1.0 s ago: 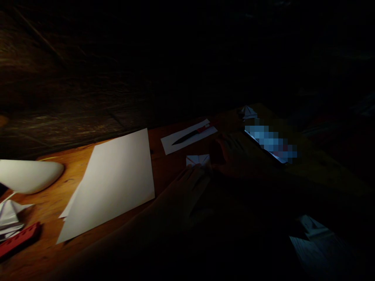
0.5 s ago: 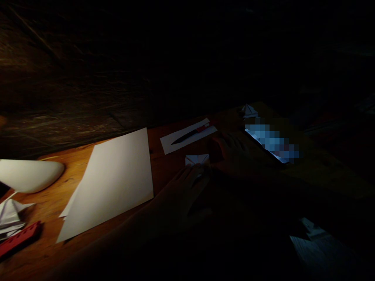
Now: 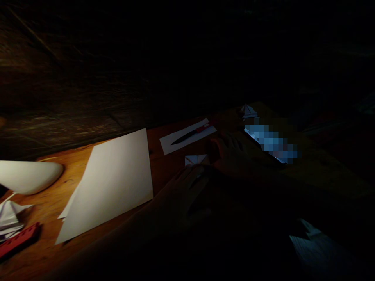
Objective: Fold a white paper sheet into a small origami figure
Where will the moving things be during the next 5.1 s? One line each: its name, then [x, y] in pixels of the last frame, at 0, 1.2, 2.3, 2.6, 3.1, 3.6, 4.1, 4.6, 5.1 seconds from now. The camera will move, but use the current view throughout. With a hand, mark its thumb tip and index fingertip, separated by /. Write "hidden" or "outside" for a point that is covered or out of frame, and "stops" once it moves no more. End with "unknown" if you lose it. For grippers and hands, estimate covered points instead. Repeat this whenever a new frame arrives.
right hand: [212, 162]/[213, 139] [202, 161]/[213, 139] [206, 163]/[212, 138] [210, 162]/[213, 139] [212, 166]/[213, 140] [212, 165]/[211, 164] [209, 170]/[209, 167] stops

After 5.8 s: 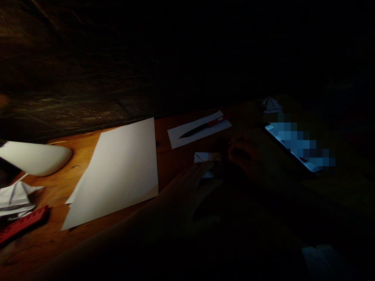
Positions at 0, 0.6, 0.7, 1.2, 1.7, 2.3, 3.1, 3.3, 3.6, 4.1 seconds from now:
small folded white paper: [207, 163] [206, 164] [207, 164] [207, 162] [208, 163] [209, 180] [211, 180] [210, 180] [213, 179] [215, 179]
left hand: [218, 219]/[225, 181] [218, 218]/[224, 182] [217, 218]/[225, 182] [216, 219]/[222, 180] [206, 197]/[215, 169] [196, 178]/[209, 177] [206, 186]/[216, 177] [206, 186]/[216, 176] stops
right hand: [229, 154]/[228, 159] [221, 163]/[223, 162] [220, 163]/[224, 162] [224, 172]/[216, 169] [228, 181]/[222, 181] [221, 180]/[206, 165] [225, 190]/[215, 169] [229, 187]/[219, 170] [229, 178]/[221, 174] [218, 164]/[218, 167]

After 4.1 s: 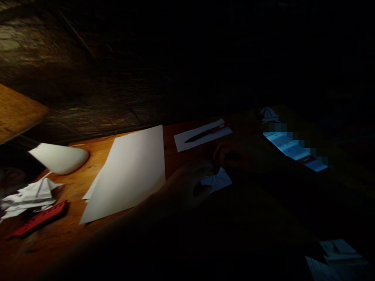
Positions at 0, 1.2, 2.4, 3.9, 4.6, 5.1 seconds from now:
left hand: [210, 188]/[218, 176] [213, 193]/[220, 177] [214, 195]/[216, 181] [220, 202]/[221, 181] stops

